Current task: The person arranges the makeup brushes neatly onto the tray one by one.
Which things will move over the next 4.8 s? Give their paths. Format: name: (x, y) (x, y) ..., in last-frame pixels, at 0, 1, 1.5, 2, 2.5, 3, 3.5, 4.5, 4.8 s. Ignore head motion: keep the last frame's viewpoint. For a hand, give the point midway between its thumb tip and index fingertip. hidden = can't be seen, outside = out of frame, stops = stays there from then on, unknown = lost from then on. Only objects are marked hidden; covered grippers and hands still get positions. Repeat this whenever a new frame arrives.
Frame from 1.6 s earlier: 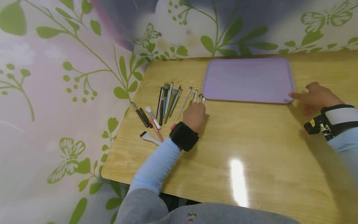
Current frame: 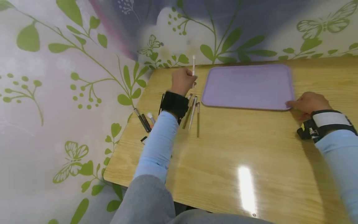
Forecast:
short white makeup brush: (194, 68) (202, 84) (206, 91) stops
long white makeup brush: (193, 113) (193, 113) (193, 113) (193, 113) (192, 103) (202, 80) (213, 84) (236, 86) (225, 87)
left hand: (196, 84) (207, 89) (199, 94) (187, 113) (193, 114) (203, 91) (212, 92) (230, 91) (222, 93)

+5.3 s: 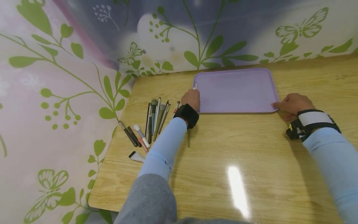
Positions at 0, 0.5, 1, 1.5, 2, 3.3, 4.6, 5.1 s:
long white makeup brush: (196, 90) (195, 98) stops
slim olive makeup brush: (189, 137) (189, 137) (187, 129) (197, 92) hidden (197, 100) stops
left hand: (195, 98) (186, 104) (188, 125) (198, 94) (201, 90) (178, 106) (190, 95) (177, 114)

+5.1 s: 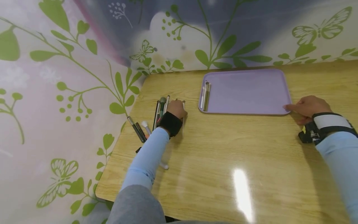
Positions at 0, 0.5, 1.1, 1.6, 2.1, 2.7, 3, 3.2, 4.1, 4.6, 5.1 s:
thin beige makeup brush: (183, 106) (192, 105) (219, 88) (214, 93) (209, 99) stops
olive eyeshadow brush: (172, 118) (172, 118) (172, 118) (172, 118) hidden hidden hidden (182, 101) (212, 100) stops
left hand: (185, 113) (194, 101) (218, 91) (213, 92) (188, 93) (176, 108) (178, 108) (182, 104) (210, 95) (207, 92) (175, 106)

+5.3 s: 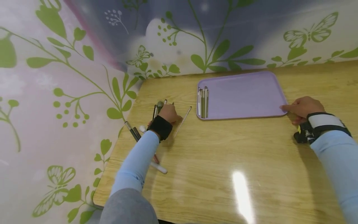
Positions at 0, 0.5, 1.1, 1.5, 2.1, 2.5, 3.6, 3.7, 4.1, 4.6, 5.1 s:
thin white brush with dark tip: (183, 120) (192, 117) (210, 75) (213, 95) (211, 107) (209, 104) stops
slim dark green makeup brush: (171, 115) (171, 115) (171, 115) (171, 115) (171, 115) (171, 115) (206, 80) (217, 80) (213, 92) (210, 101) (210, 104)
left hand: (178, 119) (189, 120) (211, 81) (212, 98) (212, 101) (198, 105) (206, 86) (216, 83) (213, 98) (204, 98) (167, 111)

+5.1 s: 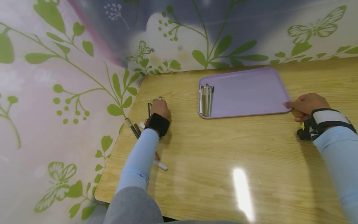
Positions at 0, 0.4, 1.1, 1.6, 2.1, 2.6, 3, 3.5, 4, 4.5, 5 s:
large olive fluffy brush: hidden hidden (222, 84) (215, 99) stops
long white brush with silver ferrule: (163, 110) (163, 110) (163, 110) (163, 110) (163, 110) (163, 110) (162, 100) (165, 100) (173, 108) (180, 115) (180, 115)
left hand: (168, 108) (168, 109) (216, 74) (212, 91) (192, 95) (160, 110) (164, 109) (168, 107) unknown

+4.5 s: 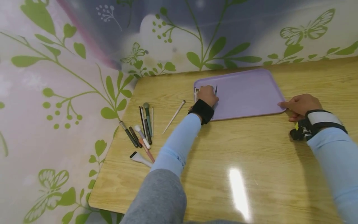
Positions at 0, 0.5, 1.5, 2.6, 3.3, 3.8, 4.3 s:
slim dark gray makeup brush: (215, 94) (213, 95) (214, 102) stops
long white brush with silver ferrule: (174, 116) (174, 116) (200, 83) (215, 97) (217, 101) stops
left hand: (212, 98) (210, 96) (201, 92) (210, 97) (208, 98) (199, 97) (156, 103)

